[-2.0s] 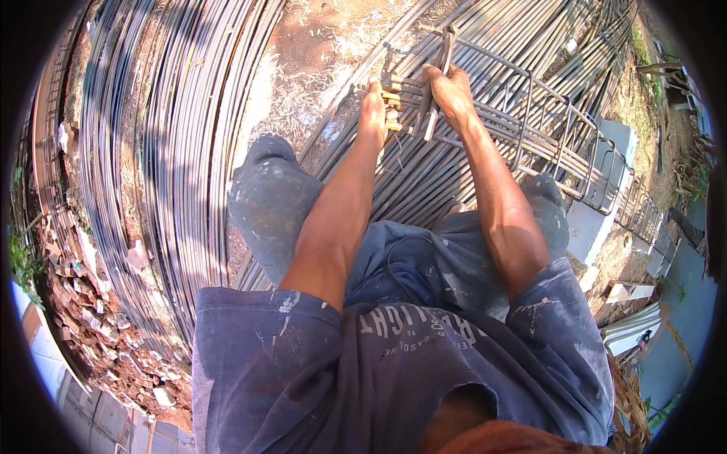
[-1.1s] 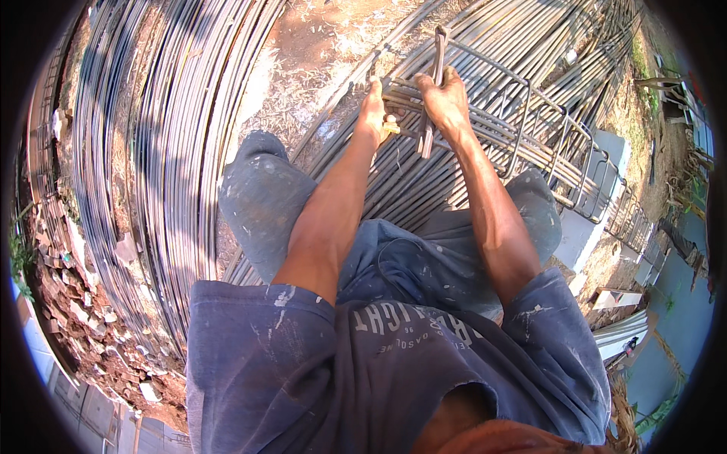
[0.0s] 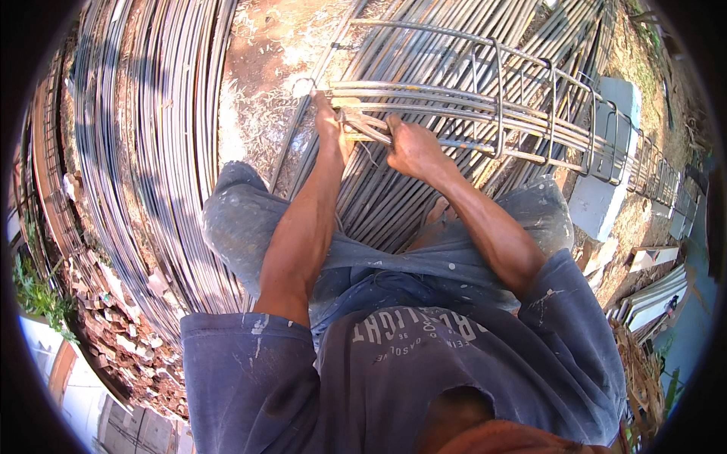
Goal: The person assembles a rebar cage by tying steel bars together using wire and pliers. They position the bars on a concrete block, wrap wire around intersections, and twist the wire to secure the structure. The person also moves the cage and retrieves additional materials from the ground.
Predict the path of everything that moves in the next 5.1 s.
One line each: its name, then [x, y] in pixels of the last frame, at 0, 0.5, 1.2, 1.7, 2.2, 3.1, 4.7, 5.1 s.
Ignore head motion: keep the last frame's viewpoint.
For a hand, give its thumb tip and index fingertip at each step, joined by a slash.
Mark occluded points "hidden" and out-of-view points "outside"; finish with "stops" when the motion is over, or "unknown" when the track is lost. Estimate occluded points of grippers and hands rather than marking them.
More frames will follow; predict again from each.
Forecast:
steel pliers: [368, 126] [357, 128] [359, 121] [421, 113] [378, 72] [361, 75] [353, 79] [346, 77]
rebar cage: [528, 113] [553, 125] [568, 127] [529, 111] [529, 104] [530, 109] [527, 109] [538, 114]
thin tie wire: [370, 154] hidden hidden hidden [364, 168] [370, 174] hidden hidden
left hand: [312, 93]/[344, 92] [309, 89]/[339, 93] [312, 86]/[330, 91] [325, 96]/[350, 104] [333, 98]/[359, 106] [333, 107]/[363, 119] [320, 93]/[336, 95] [316, 85]/[340, 83]
right hand: [398, 151]/[396, 132] [380, 154]/[383, 131] [376, 144]/[381, 127] [408, 105]/[417, 107] [369, 55]/[367, 66] [348, 65]/[353, 65] [342, 71]/[349, 69] [336, 74]/[350, 80]

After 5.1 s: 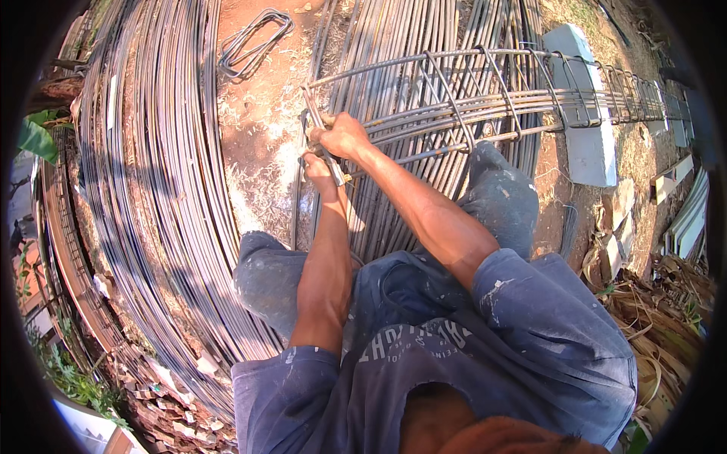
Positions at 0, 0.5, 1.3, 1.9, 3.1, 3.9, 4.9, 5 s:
steel pliers: [321, 134] [495, 58] [467, 165] [471, 177] hidden hidden hidden hidden
rebar cage: [494, 100] [499, 108] [500, 101] [523, 99] [501, 97] [511, 97] [521, 91] [522, 91]
left hand: [301, 149]/[321, 142] [288, 153]/[306, 164] [464, 153]/[449, 147] [450, 148]/[437, 142] [449, 152]/[435, 148] [447, 151]/[433, 149] [441, 150]/[431, 148] [440, 149]/[432, 147]
right hand: [312, 134]/[326, 136] [478, 30]/[472, 33] [457, 213]/[465, 198] [465, 196]/[477, 180] [540, 98]/[543, 91] [496, 112]/[499, 108] [535, 96]/[536, 89] [536, 95]/[536, 88]

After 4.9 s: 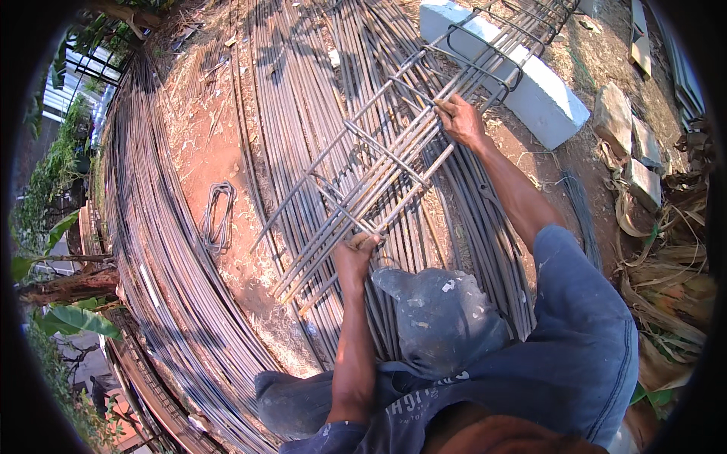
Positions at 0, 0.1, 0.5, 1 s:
rebar cage: [415, 123] [415, 122] [421, 119] [430, 109]
right hand: [436, 110]/[435, 101] [436, 108]/[434, 100] [449, 93]/[450, 85] [471, 76]/[470, 73]

